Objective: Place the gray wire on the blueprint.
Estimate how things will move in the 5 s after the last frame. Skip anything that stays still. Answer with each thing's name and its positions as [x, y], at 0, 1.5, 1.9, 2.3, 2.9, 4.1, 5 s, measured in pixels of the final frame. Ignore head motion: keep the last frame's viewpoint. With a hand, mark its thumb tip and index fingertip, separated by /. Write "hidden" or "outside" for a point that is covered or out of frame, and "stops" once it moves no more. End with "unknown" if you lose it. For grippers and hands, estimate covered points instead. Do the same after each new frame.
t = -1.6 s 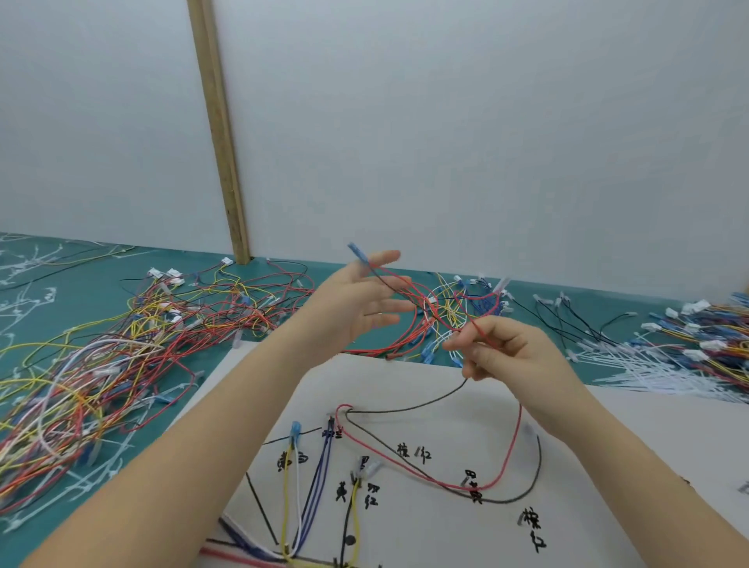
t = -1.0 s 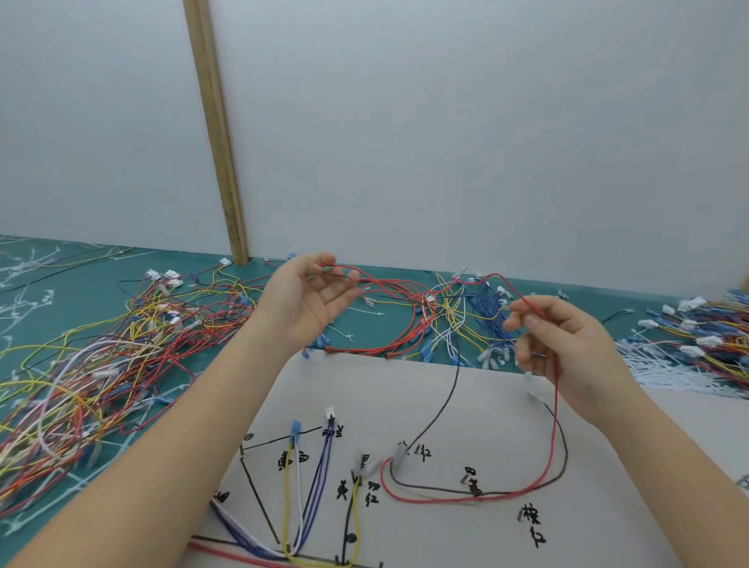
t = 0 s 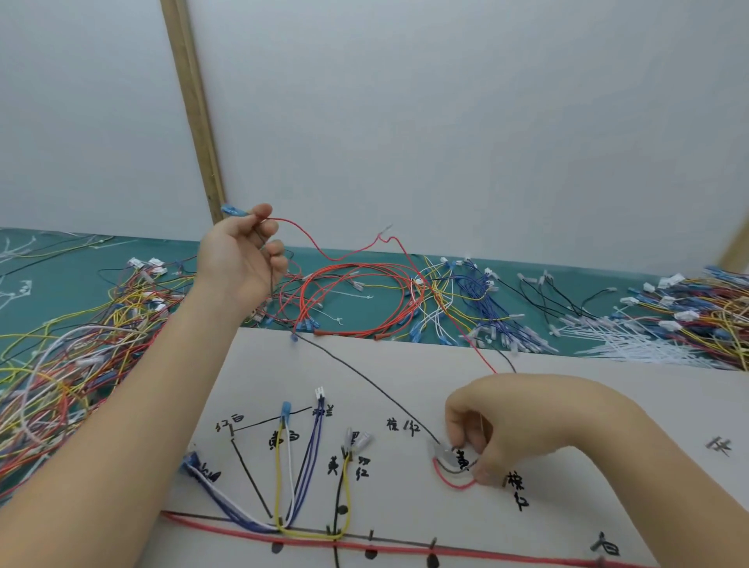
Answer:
red and dark gray wire set with blue connector: [410, 260] [433, 235] [409, 285] [417, 287] [419, 265] [397, 277] [446, 296]
left hand: [259, 223]/[270, 211] [404, 240]/[420, 242] [391, 237]/[401, 244] [414, 239]/[430, 230] [399, 225]/[425, 229] [304, 185]/[318, 214] [336, 246]/[341, 246]
right hand: [471, 479]/[452, 448] [439, 246]/[426, 248] [417, 297]/[398, 315] [421, 293]/[408, 317] [418, 269]/[409, 293] [423, 298]/[425, 327] [464, 311]/[467, 333]

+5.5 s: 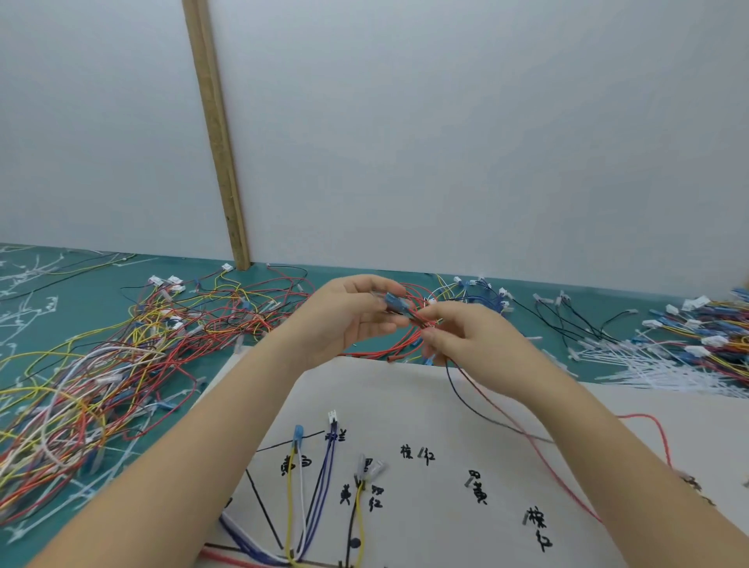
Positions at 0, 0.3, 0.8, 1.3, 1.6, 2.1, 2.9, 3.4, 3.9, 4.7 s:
red and dark gray wire set with blue connector: [456, 365] [431, 312] [431, 326] [476, 381] [437, 309] [447, 323] [518, 361] [571, 398] [576, 390] [408, 564]
left hand: [388, 307]/[406, 295] [385, 302]/[402, 300] [381, 296]/[390, 304] [405, 299]/[414, 302] [363, 268]/[372, 270] [355, 275]/[370, 286] [377, 260]/[391, 259] [350, 255]/[356, 243] [376, 287]/[384, 287] [200, 553]/[182, 542]
right hand: [416, 330]/[401, 324] [432, 314]/[419, 324] [431, 323]/[425, 343] [419, 326]/[407, 338] [437, 310]/[423, 321] [442, 331]/[445, 344] [455, 316]/[447, 327] [464, 332]/[474, 334] [517, 294]/[530, 294] outside

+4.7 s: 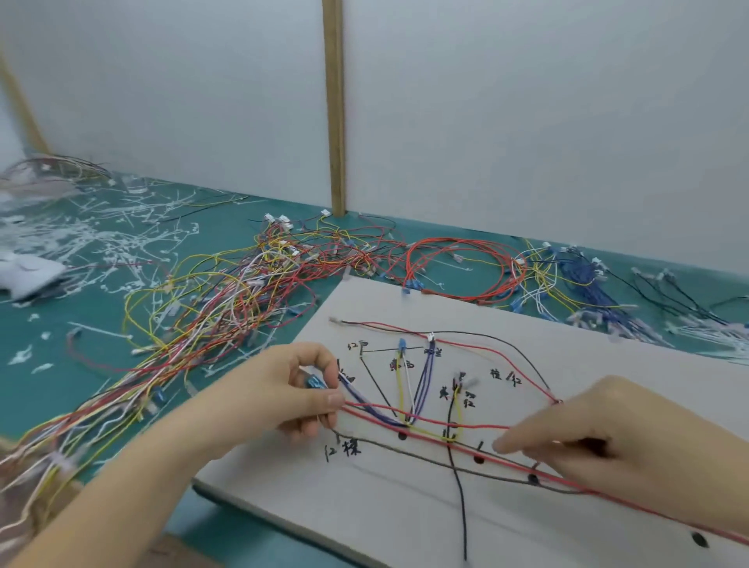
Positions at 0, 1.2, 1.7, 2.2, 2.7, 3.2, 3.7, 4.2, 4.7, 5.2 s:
red and dark gray wire set with blue connector: [515, 427] [515, 477] [524, 476] [502, 427] [493, 443] [503, 435] [507, 422] [510, 410] [513, 399] [482, 390]
left hand: [344, 400]/[333, 390] [337, 429]/[341, 436] [397, 463]/[402, 455] [393, 429]/[389, 435] [401, 402]/[401, 406] [413, 406]/[421, 413] unknown

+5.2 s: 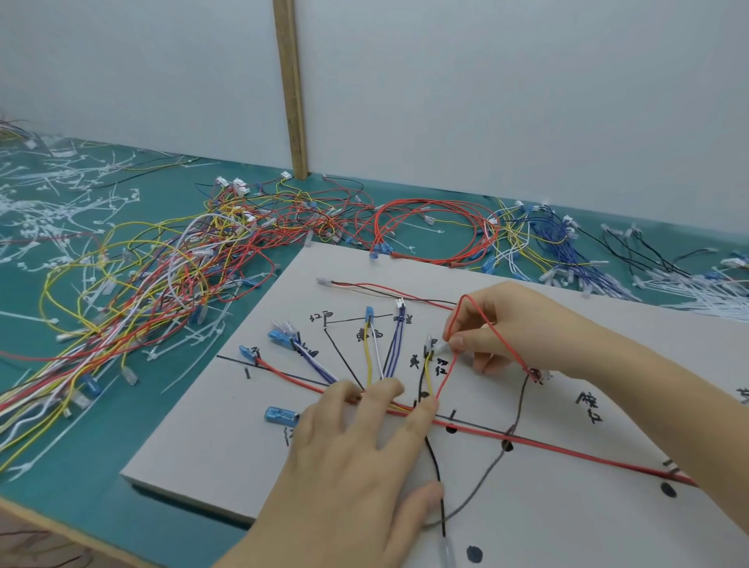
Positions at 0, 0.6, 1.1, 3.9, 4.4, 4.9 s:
left hand: [438, 496]/[427, 424] [567, 544]/[582, 563] [578, 482]/[603, 436] unknown

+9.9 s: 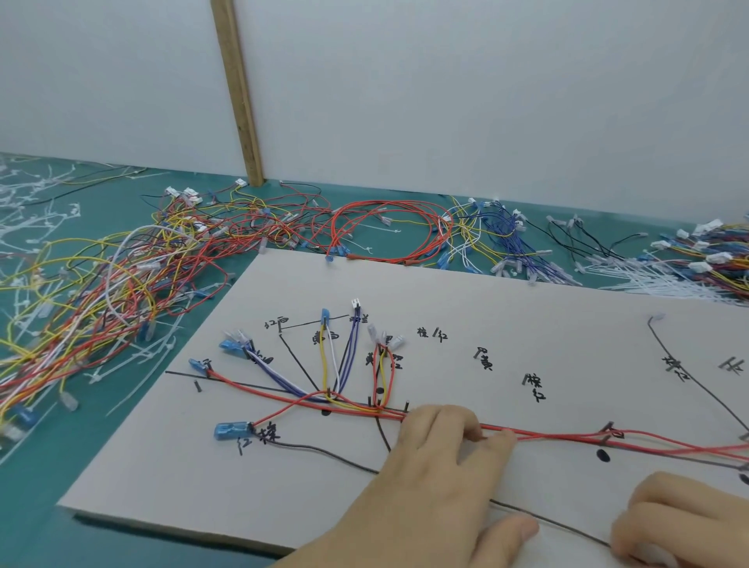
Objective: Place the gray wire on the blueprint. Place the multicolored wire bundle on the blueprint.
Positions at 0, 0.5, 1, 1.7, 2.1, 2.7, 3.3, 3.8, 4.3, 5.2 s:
red and dark gray wire set with blue connector: hidden hidden hidden [477, 423] [479, 418] [481, 423] [468, 425] [461, 417] [459, 421] [411, 412]

